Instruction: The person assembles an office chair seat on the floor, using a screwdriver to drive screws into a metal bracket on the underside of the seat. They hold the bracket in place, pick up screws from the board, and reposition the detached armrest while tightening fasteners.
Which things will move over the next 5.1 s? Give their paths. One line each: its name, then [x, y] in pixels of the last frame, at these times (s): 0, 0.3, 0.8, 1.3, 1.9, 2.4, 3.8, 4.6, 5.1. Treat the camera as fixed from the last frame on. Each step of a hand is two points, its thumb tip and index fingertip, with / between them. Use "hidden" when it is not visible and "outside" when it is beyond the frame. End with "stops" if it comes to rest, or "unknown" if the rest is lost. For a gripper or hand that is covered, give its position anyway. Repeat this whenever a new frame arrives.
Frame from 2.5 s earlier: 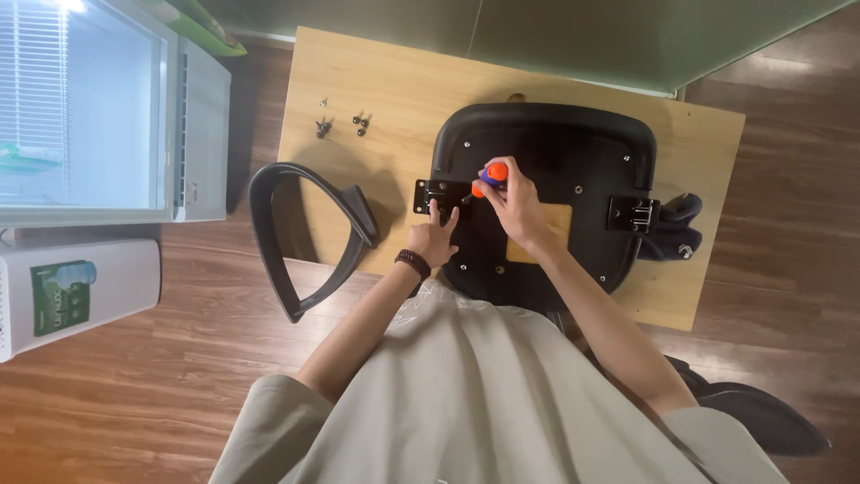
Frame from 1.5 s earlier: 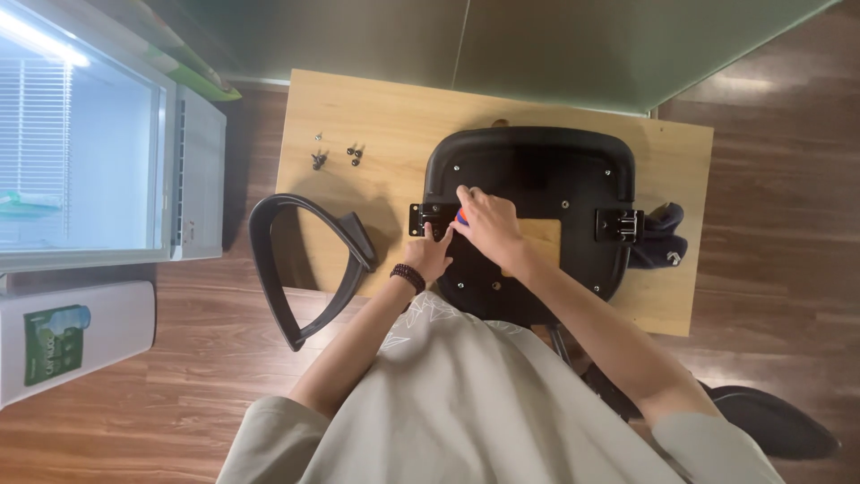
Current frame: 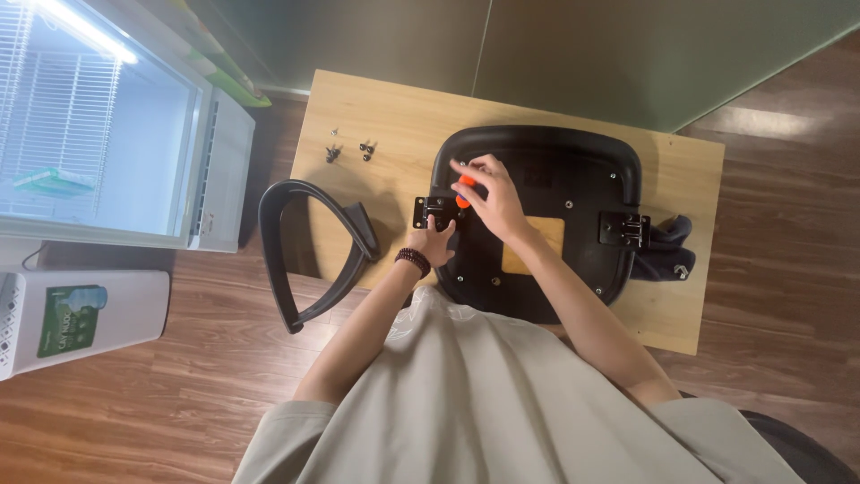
right hand: [456, 186]/[451, 165] [466, 181]/[461, 161] [475, 171]/[478, 163] [467, 187]/[472, 174] [474, 195]/[475, 182] [474, 176]/[476, 161] [456, 187]/[461, 165] [468, 179]/[463, 160] [472, 174]/[463, 160]

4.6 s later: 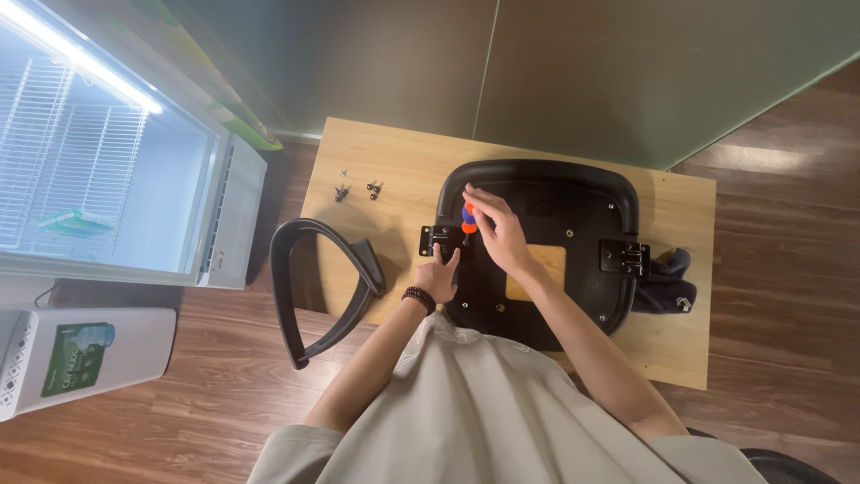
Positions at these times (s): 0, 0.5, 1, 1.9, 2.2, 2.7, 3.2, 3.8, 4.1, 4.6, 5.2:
right hand: [469, 212]/[465, 194] [473, 208]/[464, 195] [475, 210]/[468, 195] [472, 217]/[475, 198] [471, 213]/[468, 198] [467, 212]/[465, 202] [470, 210]/[471, 200] [470, 211]/[470, 201] [471, 215]/[467, 204] [484, 203]/[474, 190] [477, 210]/[475, 189]

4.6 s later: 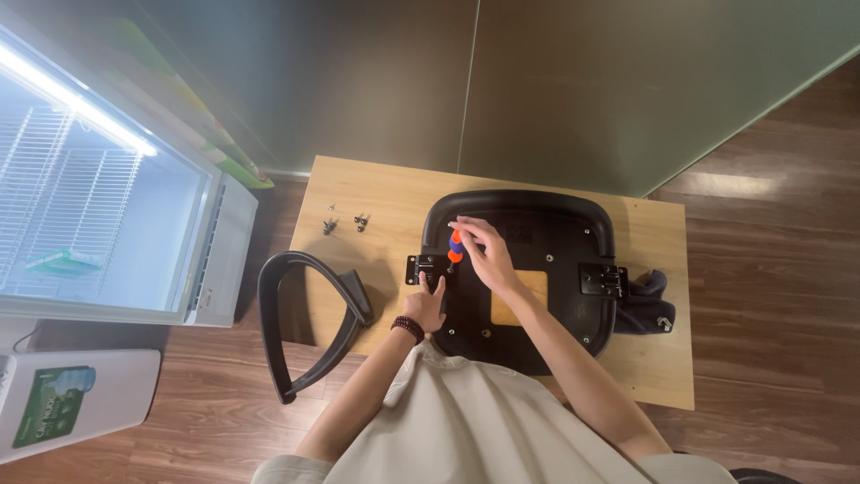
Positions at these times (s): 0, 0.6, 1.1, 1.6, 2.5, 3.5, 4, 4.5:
right hand: [462, 233]/[452, 221] [456, 240]/[453, 220] [457, 244]/[455, 229] [454, 237]/[451, 226] [457, 237]/[449, 227] [450, 242]/[442, 228] [448, 249]/[447, 237] [449, 250]/[450, 230]

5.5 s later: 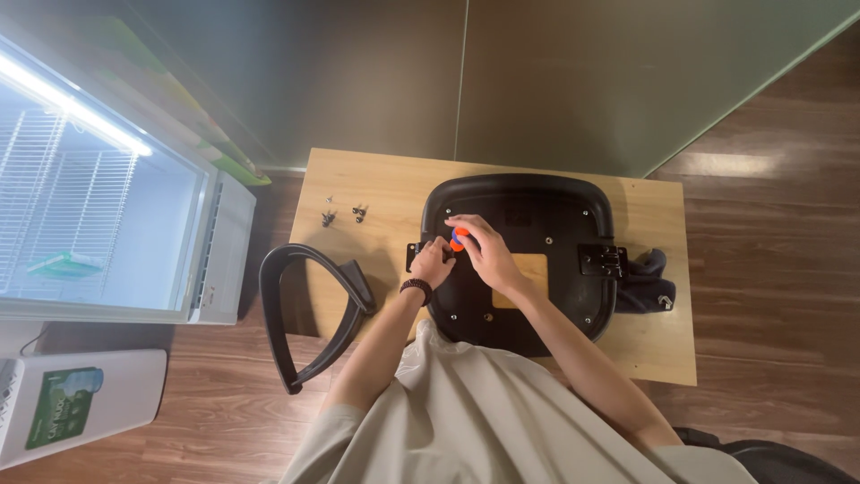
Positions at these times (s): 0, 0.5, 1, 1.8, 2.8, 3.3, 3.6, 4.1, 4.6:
orange and blue screwdriver: [458, 241] [460, 228] [469, 242] [494, 235] [500, 164] [466, 210] [465, 229] [477, 215] [451, 227]
small dark screw: [449, 253] [445, 250] hidden hidden hidden hidden [371, 208] [382, 209] [382, 209]
left hand: [453, 261]/[446, 250] [452, 260]/[448, 252] [411, 227]/[413, 227] [391, 222]/[383, 218] [390, 221]/[376, 214] [384, 212]/[376, 212] [378, 206]/[364, 207] [415, 259]/[407, 255] [440, 294]/[436, 265]
right hand: [459, 237]/[449, 223] [463, 224]/[455, 208] [480, 232]/[475, 214] [514, 205]/[506, 198] [470, 171]/[479, 171] [460, 213]/[464, 182] [460, 221]/[469, 179] [476, 214]/[483, 198] [451, 227]/[449, 207]

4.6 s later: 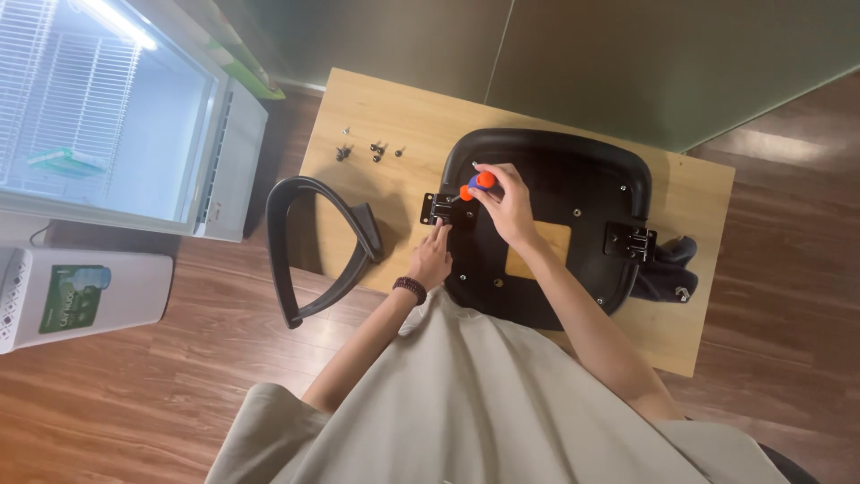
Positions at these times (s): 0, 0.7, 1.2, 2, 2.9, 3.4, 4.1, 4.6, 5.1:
orange and blue screwdriver: [473, 188] [467, 188] [467, 189] [451, 185] [460, 181] [463, 183] [458, 183] stops
right hand: [472, 189]/[475, 167] [460, 192]/[463, 169] [460, 193]/[462, 170] [447, 190]/[445, 168] [459, 170]/[456, 156] [468, 172]/[464, 154] [458, 174]/[451, 158] [451, 170]/[443, 153] [454, 166]/[448, 153]

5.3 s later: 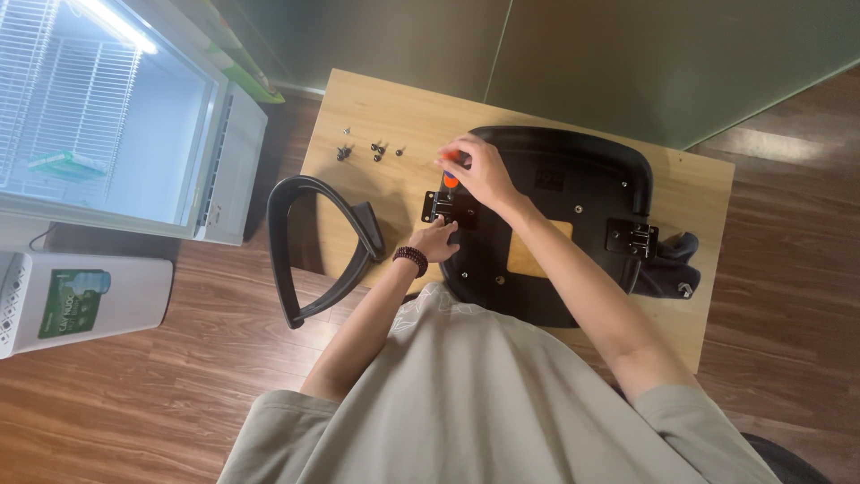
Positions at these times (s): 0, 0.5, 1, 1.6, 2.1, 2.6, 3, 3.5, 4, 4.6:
right hand: [441, 163]/[439, 152] [450, 159]/[441, 144] [444, 162]/[444, 155] [455, 151]/[450, 136] [454, 152]/[448, 137] [452, 150]/[447, 138] [444, 160]/[447, 144] [445, 158]/[444, 146] [443, 157]/[446, 150] [454, 148]/[458, 131]

